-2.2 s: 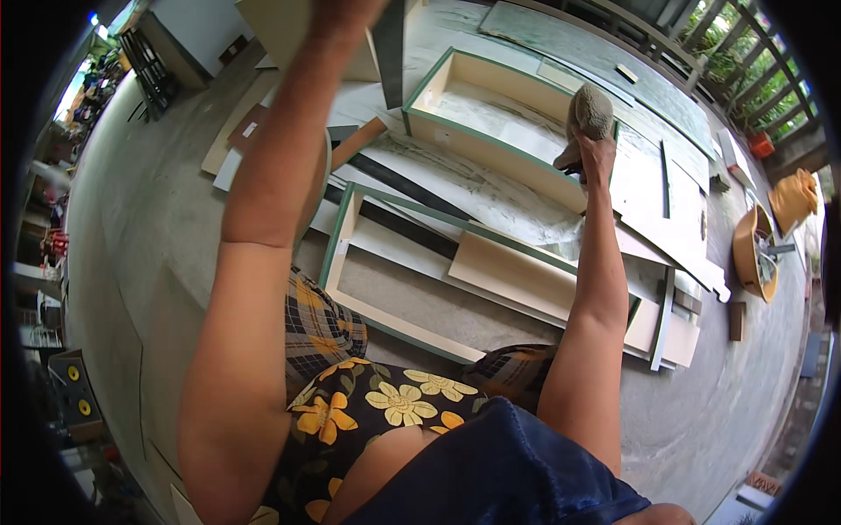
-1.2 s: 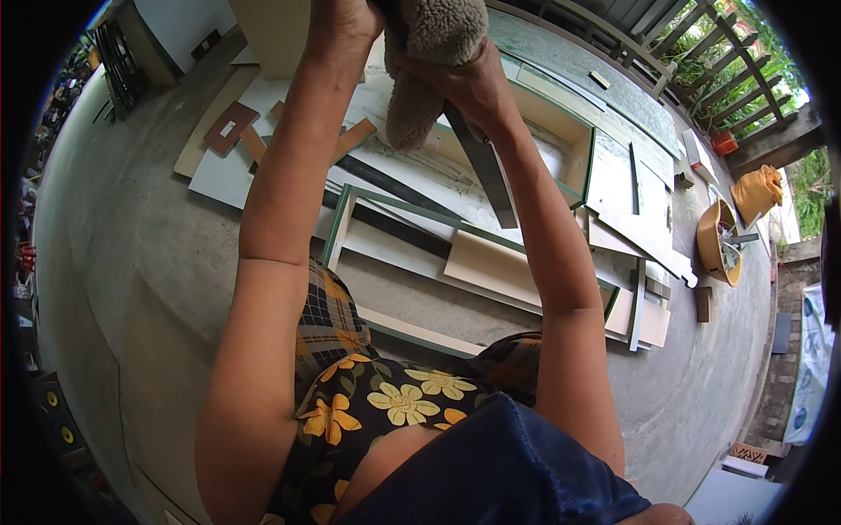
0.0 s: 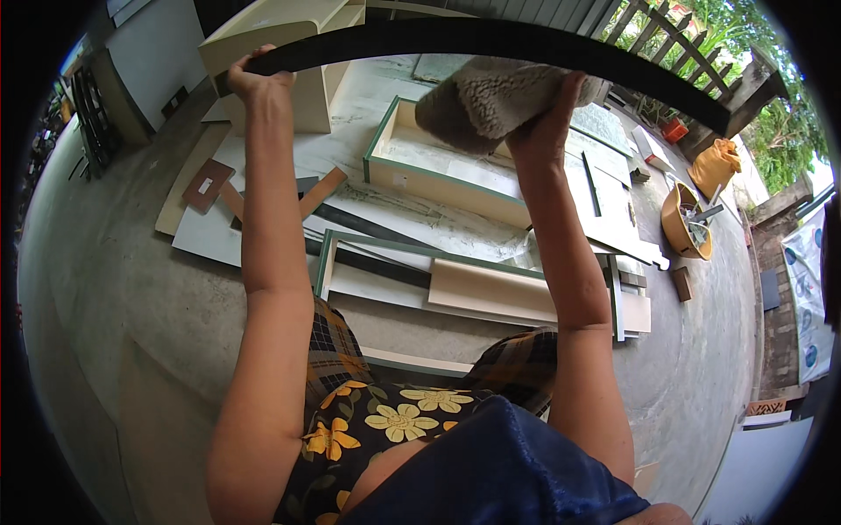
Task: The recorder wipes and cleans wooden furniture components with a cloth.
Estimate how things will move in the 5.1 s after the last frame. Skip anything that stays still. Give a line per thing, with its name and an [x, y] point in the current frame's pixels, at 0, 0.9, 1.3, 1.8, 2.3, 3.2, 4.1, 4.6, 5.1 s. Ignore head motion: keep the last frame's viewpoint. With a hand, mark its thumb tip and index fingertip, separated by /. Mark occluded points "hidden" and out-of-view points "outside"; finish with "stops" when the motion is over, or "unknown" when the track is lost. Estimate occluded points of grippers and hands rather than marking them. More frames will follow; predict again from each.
gray-beige fuzzy cloth: [489, 102] [467, 123] [452, 143] [561, 199] [456, 163] [488, 220] [484, 206] [487, 216] [489, 216]
long black strip: [493, 38] [464, 146] [407, 119] [355, 134] [390, 124] [417, 208] stops
curved brown wooden piece: [293, 210] [293, 210] [293, 210] [293, 210] [293, 210] [293, 210] [293, 210] [271, 216] [263, 194]
left hand: [238, 59]/[243, 56] outside [219, 3]/[227, 16] [158, 68]/[167, 75] [293, 54]/[298, 67] [282, 165]/[278, 171] [285, 254]/[262, 231] [279, 302]/[257, 293] [279, 257]/[257, 256]
right hand: [579, 78]/[533, 57] [427, 82]/[445, 60] [425, 174]/[445, 168] [547, 217]/[560, 212] [457, 184]/[471, 173] [501, 225]/[499, 222] [494, 215]/[496, 205] [497, 225]/[498, 217] [499, 226]/[497, 218]

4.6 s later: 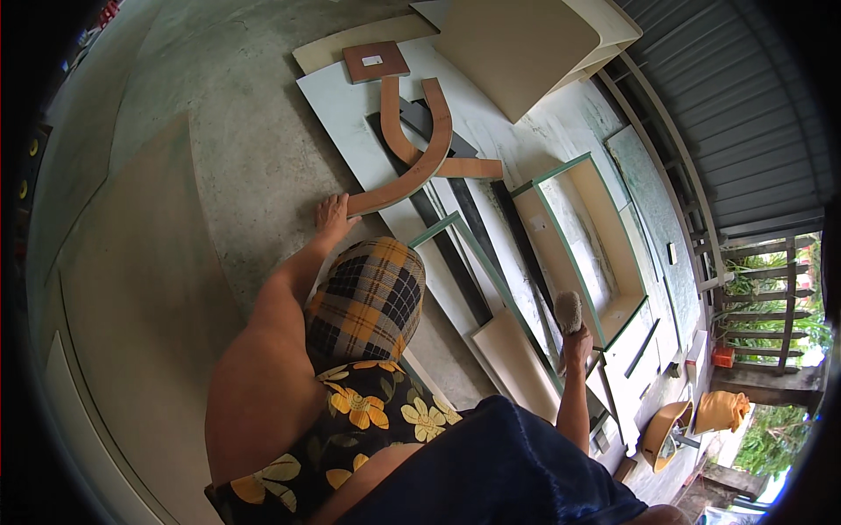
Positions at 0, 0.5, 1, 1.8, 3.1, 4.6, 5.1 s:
gray-beige fuzzy cloth: [568, 312] [569, 315] [568, 322] [564, 317] [601, 340] [583, 453] [577, 462]
curved brown wooden piece: [431, 160] [442, 137] [445, 107] stops
long green-edged wooden frame: [470, 328] [470, 328] [470, 328] [470, 328] [470, 328] [466, 347] [467, 350]
left hand: [356, 218]/[344, 194] [394, 187]/[375, 168] [404, 141]/[397, 127] [430, 180]/[424, 171] [452, 207]/[469, 189] [426, 219]/[419, 227] [421, 217]/[415, 221]
right hand: [568, 326]/[574, 320] [569, 328]/[573, 321] [570, 346]/[577, 340] [563, 350]/[572, 346] [580, 368]/[584, 359] [528, 452]/[528, 463] [518, 456]/[523, 465]

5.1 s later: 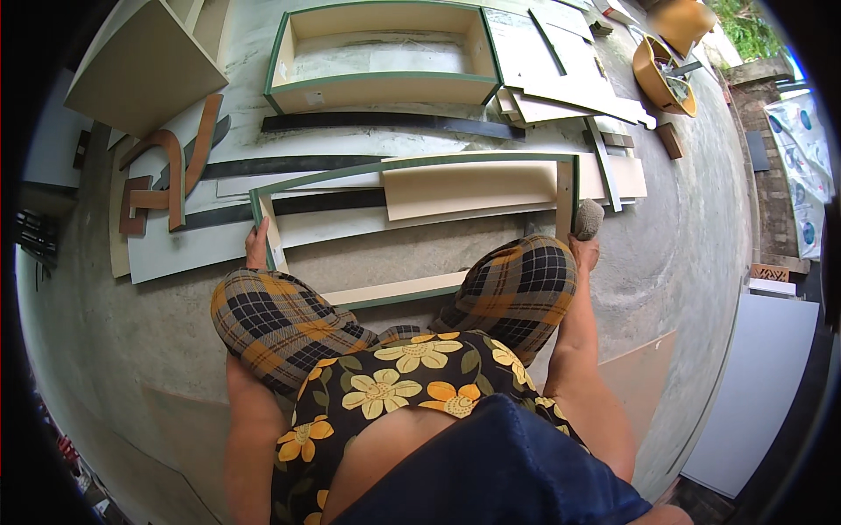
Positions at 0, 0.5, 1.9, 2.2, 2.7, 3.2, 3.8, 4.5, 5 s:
gray-beige fuzzy cloth: [587, 219] [586, 221] [610, 256] [596, 197] [603, 184] stops
long green-edged wooden frame: [418, 227] [419, 229] [421, 226] [417, 227] [415, 229] [417, 215] [368, 67] [390, 41] [384, 41]
left hand: [262, 219]/[269, 222] [263, 216]/[271, 221] [265, 255]/[266, 255] [268, 269]/[265, 267] [242, 342]/[248, 335] [253, 354]/[265, 341] [211, 132]/[213, 136] [229, 94]/[229, 99] [225, 82]/[221, 88]
right hand: [569, 235]/[583, 236] [570, 234]/[580, 242] [591, 260]/[605, 268] [599, 197]/[622, 201] [554, 248]/[557, 251] [572, 241]/[575, 240] [557, 100]/[569, 106] [546, 76]/[557, 81] [537, 78]/[546, 83]

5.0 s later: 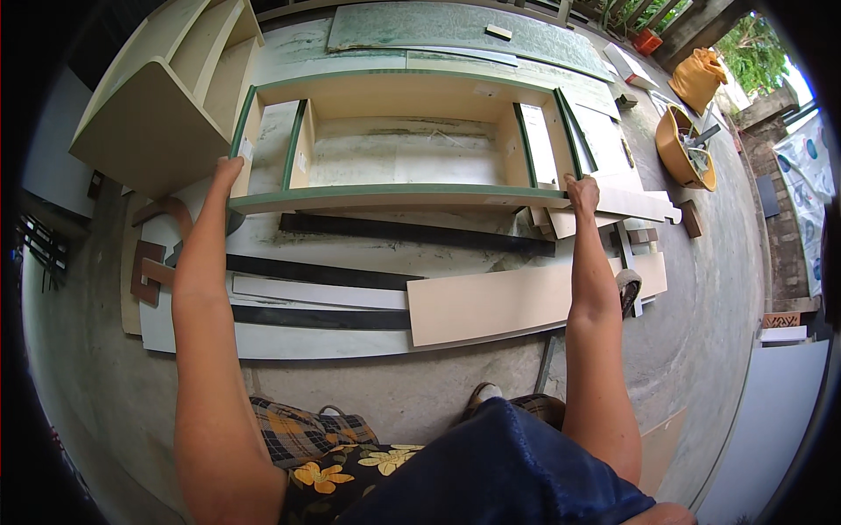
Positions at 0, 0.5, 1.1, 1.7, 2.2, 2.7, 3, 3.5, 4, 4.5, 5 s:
left hand: [241, 160]/[238, 163] [243, 185]/[238, 191] [231, 183]/[233, 182] [235, 173]/[235, 171] [226, 224]/[202, 222] [261, 306]/[263, 299] [243, 328]/[245, 321] [242, 310]/[233, 297] [246, 298]/[244, 286] [224, 288]/[217, 276] [332, 252]/[332, 235]
right hand: [567, 178]/[577, 182] [560, 180]/[571, 186] [564, 163]/[575, 169] [566, 159]/[577, 165] [600, 171]/[617, 174] [516, 218]/[519, 205] [458, 272]/[454, 255] [476, 316]/[473, 301] [494, 308]/[492, 294] [524, 278]/[527, 264] [560, 336]/[566, 328]

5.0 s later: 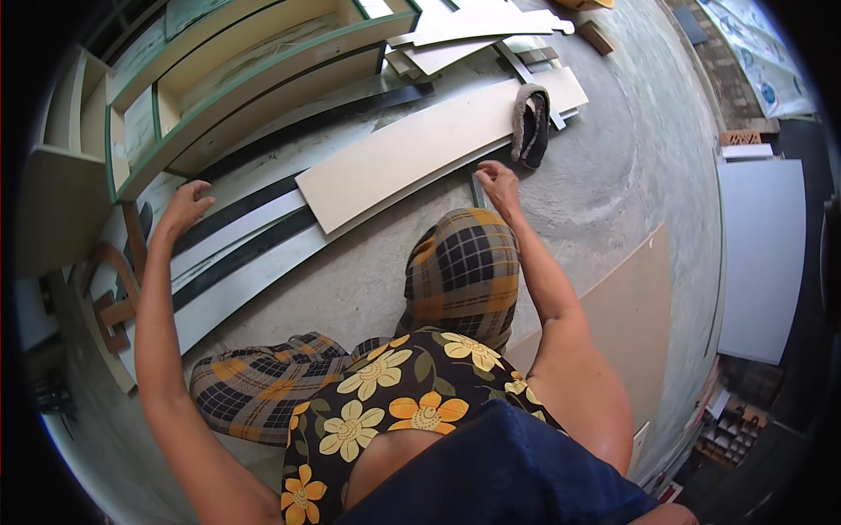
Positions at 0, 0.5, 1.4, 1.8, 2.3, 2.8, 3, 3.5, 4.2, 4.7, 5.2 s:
gray-beige fuzzy cloth: [530, 126] [530, 126] [530, 117] [540, 93] [313, 199] [446, 123] [499, 116] [464, 136] [406, 121] stops
long black strip: [313, 123] [313, 123] [313, 123] [313, 123] [313, 123] [313, 123] [313, 123] [313, 123] [313, 123] [313, 123] [271, 152]
left hand: [211, 200]/[208, 187] [270, 227]/[259, 224] [285, 228]/[288, 240] [299, 224]/[299, 231] [272, 225]/[274, 228] [262, 229]/[263, 229] [280, 231]/[284, 233] [288, 228]/[291, 230] [260, 197]/[257, 194] [243, 159]/[242, 146] [247, 178]/[242, 158]
right hand: [477, 174]/[481, 164] [549, 127]/[559, 136] [524, 122]/[547, 132] [524, 121]/[538, 106] [338, 218]/[318, 202] [464, 144]/[455, 125] [500, 138]/[502, 123] [482, 161]/[475, 140] [431, 148]/[425, 123] [429, 157]/[424, 129] [427, 155]/[429, 129]

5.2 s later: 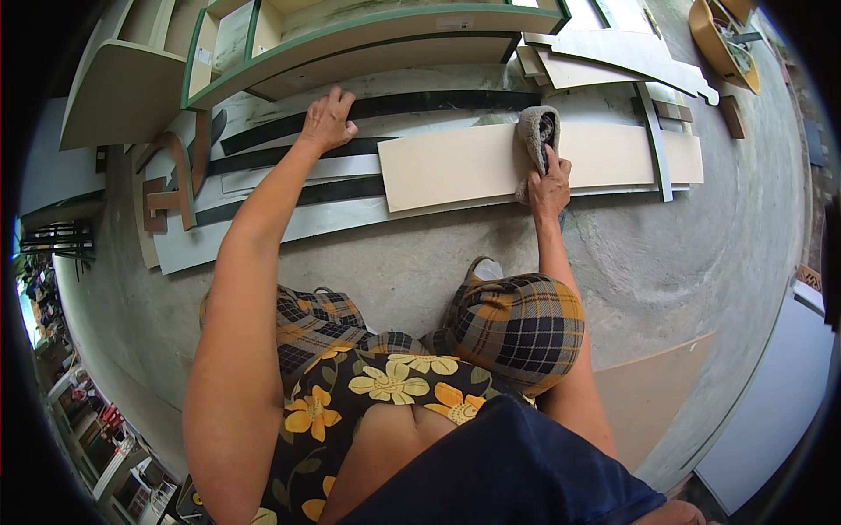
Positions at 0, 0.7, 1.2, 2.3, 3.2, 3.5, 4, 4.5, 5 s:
gray-beige fuzzy cloth: [537, 138] [427, 70] [597, 171] outside [557, 175] [629, 196] [541, 93] [481, 82] [480, 112]
long black strip: [381, 105] [384, 57] [381, 75] [566, 43] [320, 64] outside [332, 45] [293, 112] [363, 148]
left hand: [346, 122]/[347, 100] [343, 71]/[386, 47] [279, 85]/[327, 56] [512, 24]/outside unknown
right hand: [537, 172]/[549, 148] [422, 112]/[426, 69] [598, 190]/[603, 175] outside [554, 204]/[556, 186] [623, 195]/[631, 180] [541, 82]/[542, 75] [463, 80]/[471, 69] [465, 114]/[469, 108]

